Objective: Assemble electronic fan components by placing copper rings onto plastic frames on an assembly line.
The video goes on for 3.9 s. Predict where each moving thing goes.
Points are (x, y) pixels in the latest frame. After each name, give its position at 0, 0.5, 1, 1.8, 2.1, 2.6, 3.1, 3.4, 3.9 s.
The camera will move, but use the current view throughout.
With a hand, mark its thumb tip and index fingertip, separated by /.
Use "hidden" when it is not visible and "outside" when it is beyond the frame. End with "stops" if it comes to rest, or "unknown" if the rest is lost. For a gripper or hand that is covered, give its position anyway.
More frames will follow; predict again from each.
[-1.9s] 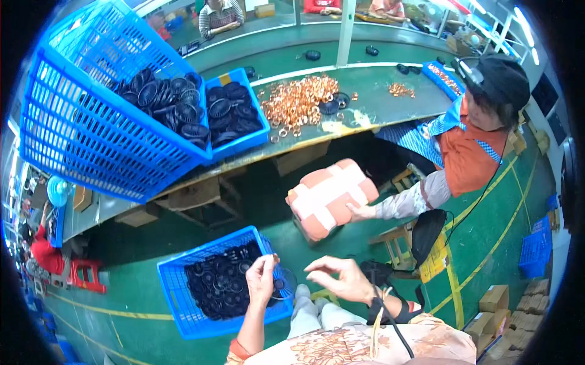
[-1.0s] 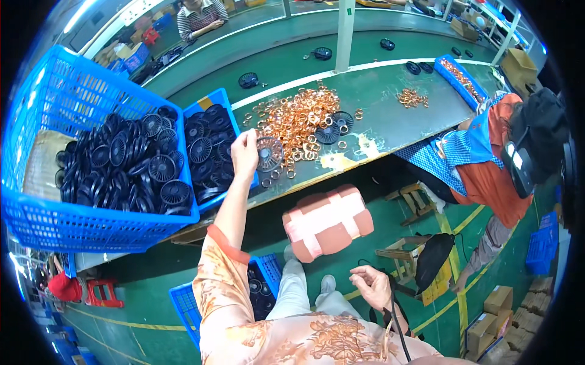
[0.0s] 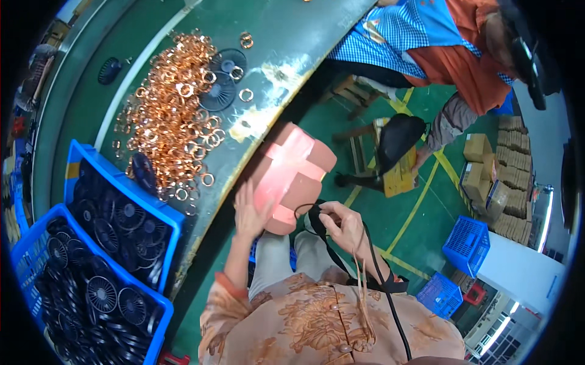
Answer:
pink taped padded stool: (288, 178) (290, 180) (314, 193) (324, 200) (318, 197) (282, 227) stops
black pouch with strap: (320, 220) (356, 228) (367, 235) (373, 232) (353, 248) (347, 281) (283, 220) (266, 257) (290, 262)
left hand: (273, 201)/(248, 179) (273, 158)/(259, 162) (300, 178)/(287, 181) (306, 190)/(299, 188) (304, 186)/(285, 173) (322, 150)/(323, 131) (265, 153)/(271, 135) (266, 150)/(271, 135) (270, 159)/(270, 153)
right hand: (324, 217)/(324, 208) (344, 236)/(344, 228) (373, 234)/(373, 227) (369, 232)/(370, 227) (369, 236)/(370, 229) (343, 235)/(345, 221) (281, 238)/(284, 219) (257, 244)/(254, 221) (258, 215)/(256, 186)

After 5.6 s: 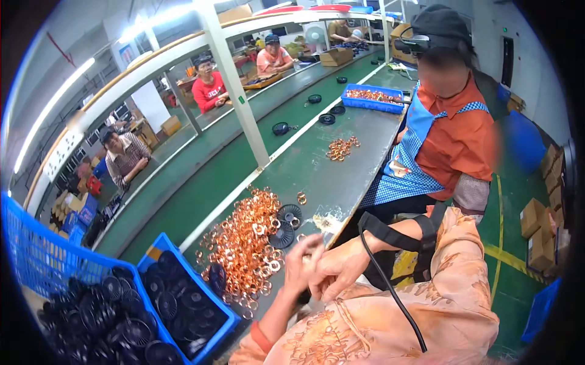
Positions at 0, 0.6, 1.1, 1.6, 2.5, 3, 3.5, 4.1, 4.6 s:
black pouch with strap: (388, 260) (400, 318) (397, 280) (407, 241) (423, 237) (443, 225) (412, 238) (406, 215) (406, 215)
left hand: (324, 250)/(321, 239) (405, 250)/(396, 252) (349, 209)/(352, 219) (367, 227)/(365, 213) (371, 189)/(369, 157) (394, 216)/(395, 207) (372, 247)/(368, 228) (349, 254)/(347, 239) (330, 257)/(328, 244)
right hand: (328, 301)/(321, 300) (345, 325)/(344, 318) (389, 265)/(383, 280) (353, 261)/(365, 238) (387, 270)/(391, 247) (407, 259)/(411, 248) (413, 259)/(415, 249) (401, 255)/(395, 241) (413, 285)/(395, 283)

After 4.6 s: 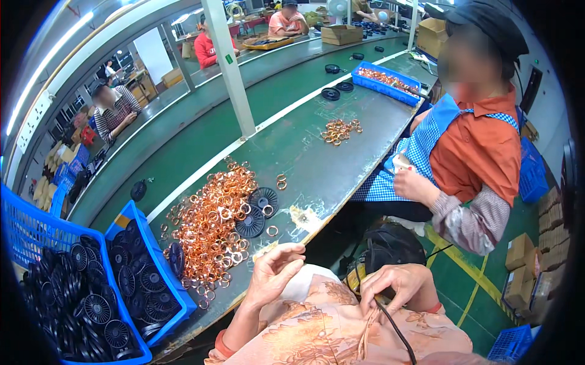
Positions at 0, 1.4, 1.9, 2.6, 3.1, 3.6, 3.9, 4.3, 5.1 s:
left hand: (300, 264)/(301, 249) (291, 261)/(290, 247) (250, 261)/(249, 247) (236, 273)/(231, 259) (248, 268)/(246, 259) (256, 261)/(257, 255) (256, 262)/(258, 256) (245, 275)/(247, 270) (239, 290)/(239, 282)
right hand: (385, 320)/(365, 312) (491, 260)/(483, 275) (406, 279)/(375, 290) (420, 244)/(412, 267) (279, 191)/(273, 194) (335, 236)/(308, 236) (358, 215)/(313, 230) (325, 190)/(283, 205) (165, 341)/(168, 330)

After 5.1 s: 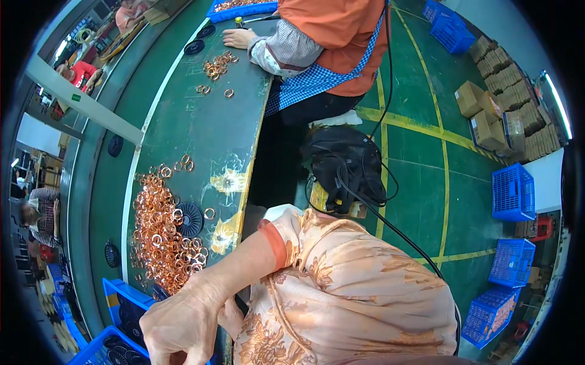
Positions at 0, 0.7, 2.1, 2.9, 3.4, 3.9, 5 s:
black round fan grille: (187, 220) (187, 220) (187, 220) (192, 227) (183, 217) (166, 141) (145, 160)
pile of copper rings: (160, 233) (160, 233) (160, 233) (160, 233) (160, 233) (161, 236) (177, 240)
left hand: (224, 285)/(219, 278) (232, 271)/(229, 265) (220, 270)/(217, 267) (193, 251)/(184, 244) (234, 253)/(213, 244) (213, 241)/(194, 229) (165, 208)/(150, 200)
right hand: outside (351, 182)/(357, 169) (327, 169)/(327, 156) (206, 233)/(178, 210) (189, 221)/(168, 198) (165, 142)/(166, 136) (148, 158)/(149, 156)

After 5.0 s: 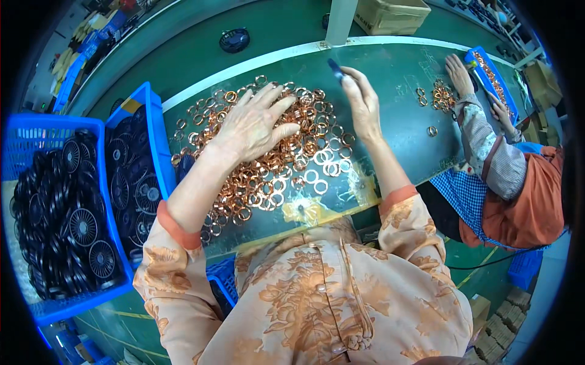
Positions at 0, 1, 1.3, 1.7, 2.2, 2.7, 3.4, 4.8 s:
black round fan grille: (337, 72) (348, 110) (343, 114) (337, 112) (335, 120) (335, 118) (284, 197) (274, 195)
pile of copper rings: (261, 151) (252, 140) (258, 134) (255, 132) (254, 135) (253, 139) stops
left hand: (298, 128)/(291, 98) (275, 212)/(252, 180) (259, 187)/(219, 153) (245, 174)/(211, 145) (233, 177)/(206, 152) (235, 178)/(213, 155) (280, 197)/(285, 181) (271, 189)/(275, 177)
right hand: (345, 79)/(340, 72) (356, 118)/(354, 108) (350, 121)/(350, 109) (344, 119)/(344, 108) (338, 126)/(340, 115) (346, 125)/(343, 113) (292, 227)/(293, 177) (355, 157)/(350, 145)

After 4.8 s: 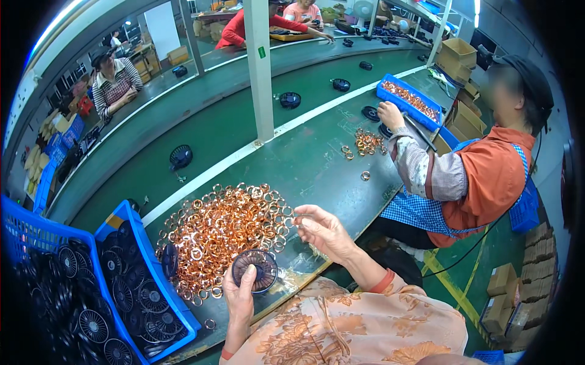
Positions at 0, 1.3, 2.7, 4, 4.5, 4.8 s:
black round fan grille: (254, 271) (251, 240) (259, 245) (306, 149) stops
copper ring: (299, 222) (265, 235) hidden hidden hidden hidden
copper ring: hidden hidden hidden hidden (305, 208) (279, 227)
left hand: (251, 267)/(251, 258) (243, 247)/(250, 235) (255, 261)/(253, 250) (245, 266)/(232, 251) (190, 267)/(181, 245) (172, 278)/(171, 235)
right hand: (304, 221)/(298, 214) (275, 244)/(268, 230) (265, 260)/(259, 251) (303, 184)/(304, 171) (307, 214)/(308, 213) (290, 229)/(285, 221)

